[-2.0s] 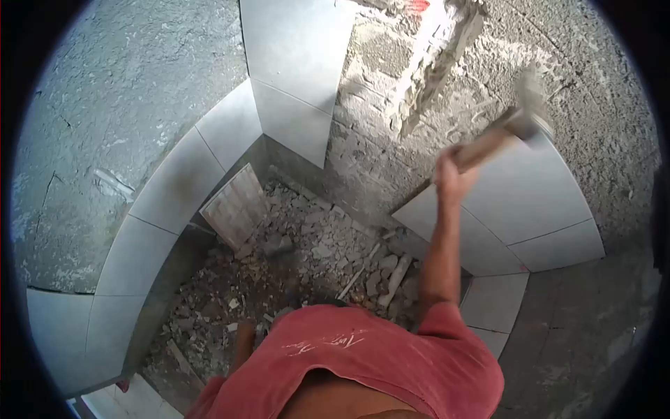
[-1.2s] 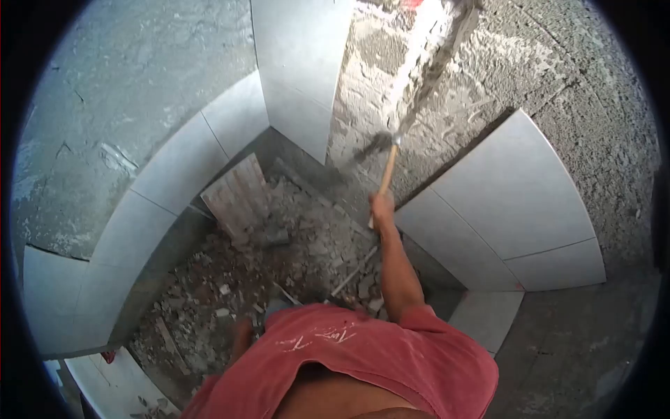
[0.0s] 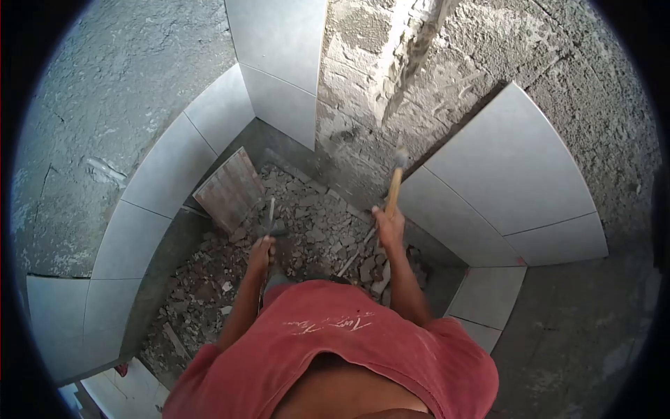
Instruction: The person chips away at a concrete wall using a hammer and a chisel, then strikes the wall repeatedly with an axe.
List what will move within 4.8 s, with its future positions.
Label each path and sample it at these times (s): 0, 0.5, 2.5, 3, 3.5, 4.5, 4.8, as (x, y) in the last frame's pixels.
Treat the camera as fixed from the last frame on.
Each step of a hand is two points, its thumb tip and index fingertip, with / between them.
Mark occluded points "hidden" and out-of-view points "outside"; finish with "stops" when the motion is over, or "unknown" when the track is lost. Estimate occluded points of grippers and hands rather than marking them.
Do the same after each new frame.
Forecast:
wooden-handled hatchet hammer: (395, 189) (462, 193) (347, 117) (337, 126) (334, 117) (299, 110) (361, 88)
thin metal chisel: (271, 218) (255, 149) hidden hidden hidden outside outside
left hand: (265, 239)/(273, 243) (252, 168)/(260, 174) unknown
right hand: (379, 208)/(384, 210) (408, 133)/(413, 132) (323, 121)/(323, 123) (305, 132)/(306, 135) (304, 129)/(308, 129) (339, 52)/(337, 51) (310, 102)/(317, 104)

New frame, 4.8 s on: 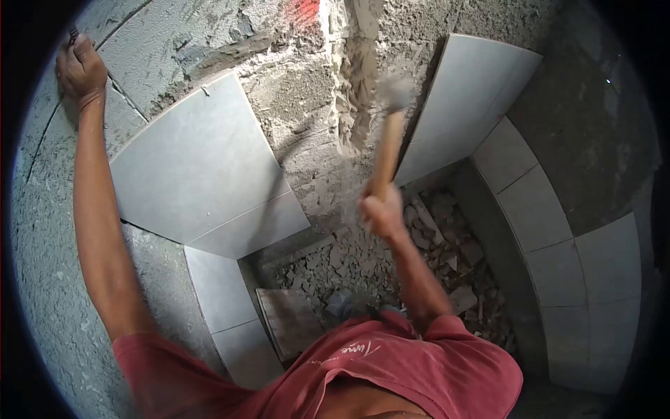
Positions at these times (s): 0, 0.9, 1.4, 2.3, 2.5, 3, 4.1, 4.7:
wooden-handled hatchet hammer: (388, 147) (400, 160) (386, 160) (503, 140) (372, 170) (370, 162) (359, 160) (360, 163)
right hand: (363, 200)/(366, 195) (358, 178)/(362, 170) (351, 188)/(352, 188) (412, 120)/(414, 104) (370, 192)/(370, 189) (369, 189)/(368, 189) (363, 185)/(362, 183) (357, 187)/(358, 186)

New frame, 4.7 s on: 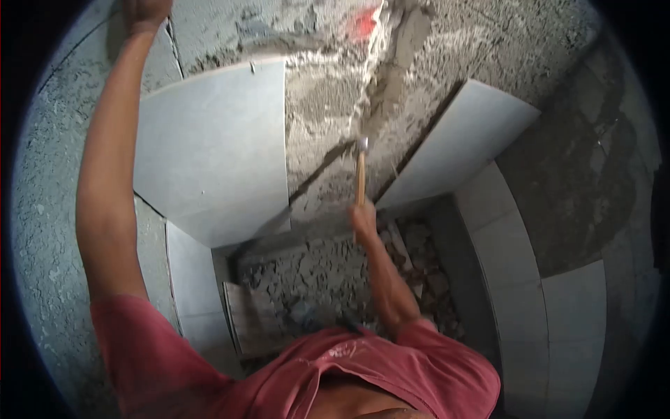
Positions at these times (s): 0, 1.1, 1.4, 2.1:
wooden-handled hatchet hammer: (361, 176) (367, 166) (462, 187) (355, 184)
right hand: (354, 198)/(355, 196) (349, 197)/(351, 194) (388, 160)/(389, 153) (342, 214)/(343, 213)

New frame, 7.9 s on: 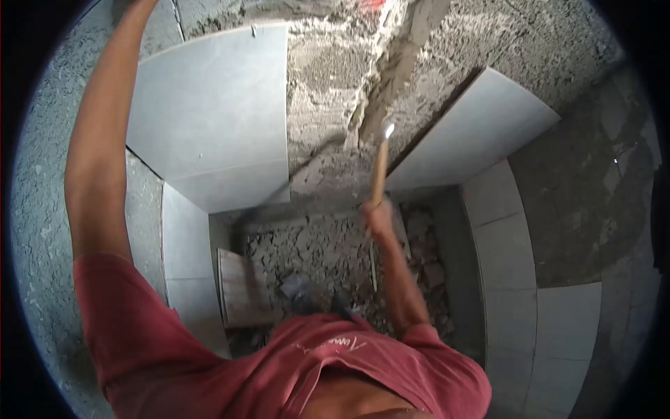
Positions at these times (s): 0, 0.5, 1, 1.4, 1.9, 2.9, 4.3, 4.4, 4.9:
wooden-handled hatchet hammer: hidden hidden (347, 186) (547, 160) (453, 119) (357, 192) (372, 178) (364, 188) (370, 181)
thin metal chisel: hidden hidden (143, 64) (238, 257) (237, 302) (245, 294) (316, 311) (319, 321) (316, 333)

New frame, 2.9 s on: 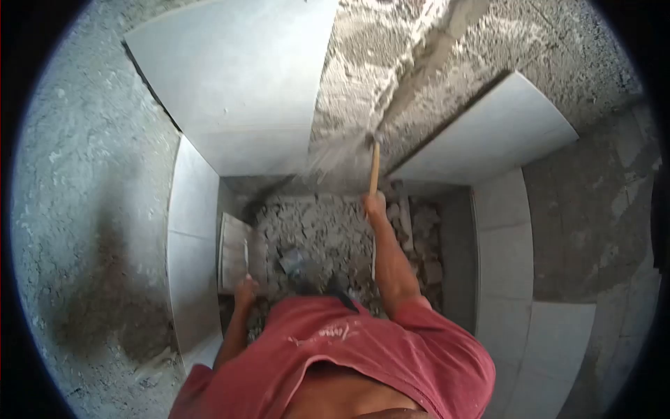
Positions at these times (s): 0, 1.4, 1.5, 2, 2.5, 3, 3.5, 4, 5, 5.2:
wooden-handled hatchet hammer: (375, 171) (392, 158) (381, 168) (389, 161) (510, 175) (531, 159) (438, 131) (388, 153) (380, 164) (401, 154)
thin metal chisel: (246, 258) (317, 283) (318, 294) (312, 306) (280, 293) (252, 284) (246, 291) (248, 288) (259, 290) (258, 291)
left hand: (247, 277)/(254, 288) (326, 298)/(336, 303) (327, 306)/(337, 310) (327, 320)/(337, 322) (288, 306)/(298, 314) (254, 296)/(262, 306) (251, 303)/(256, 313) (256, 304)/(261, 313) (265, 306)/(271, 316) (265, 307)/(270, 316)
right hand: (366, 197)/(366, 198) (391, 176)/(392, 175) (377, 186)/(377, 186) (384, 178)/(385, 178) (458, 139)/(462, 140) (469, 141)/(475, 131) (411, 155)/(409, 151) (378, 178)/(377, 177) (372, 184)/(372, 184) (388, 179)/(388, 180)

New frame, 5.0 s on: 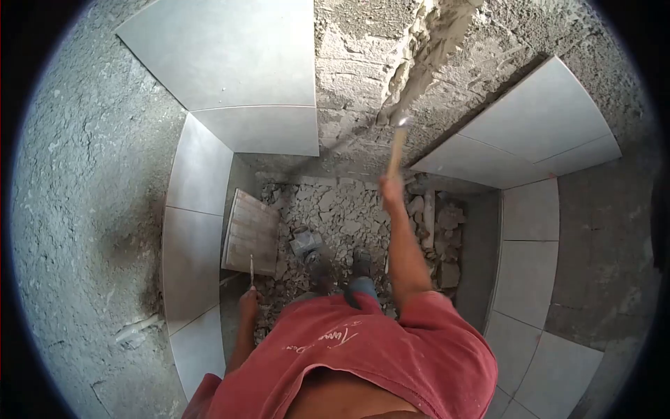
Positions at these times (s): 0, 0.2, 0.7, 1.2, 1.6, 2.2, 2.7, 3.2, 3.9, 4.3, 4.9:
wooden-handled hatchet hammer: (396, 153) (413, 144) (389, 163) (374, 152) (515, 170) (395, 224) (412, 211) (406, 151) (425, 135) (424, 189) (410, 143)
thin metal chisel: (251, 272) (249, 274) (255, 271) (257, 271) (253, 280) (266, 268) (313, 228) (288, 251) (275, 251) (273, 260) (272, 264)
left hand: (254, 289)/(260, 300) (253, 290)/(258, 299) (258, 282)/(260, 291) (258, 292)/(264, 302) (254, 296)/(260, 306) (266, 281)/(271, 286) (311, 241)/(316, 246) (291, 263)/(295, 272) (282, 276)/(280, 281) (279, 279)/(274, 278) (276, 278)/(274, 280)
right hand: (384, 174)/(384, 174) (394, 172)/(395, 172) (377, 184)/(378, 186) (361, 180)/(364, 181) (431, 122)/(436, 119) (390, 252)/(395, 246) (412, 241)/(418, 234) (413, 168)/(422, 152) (408, 167)/(409, 164) (434, 175)/(446, 152) (409, 159)/(417, 145)

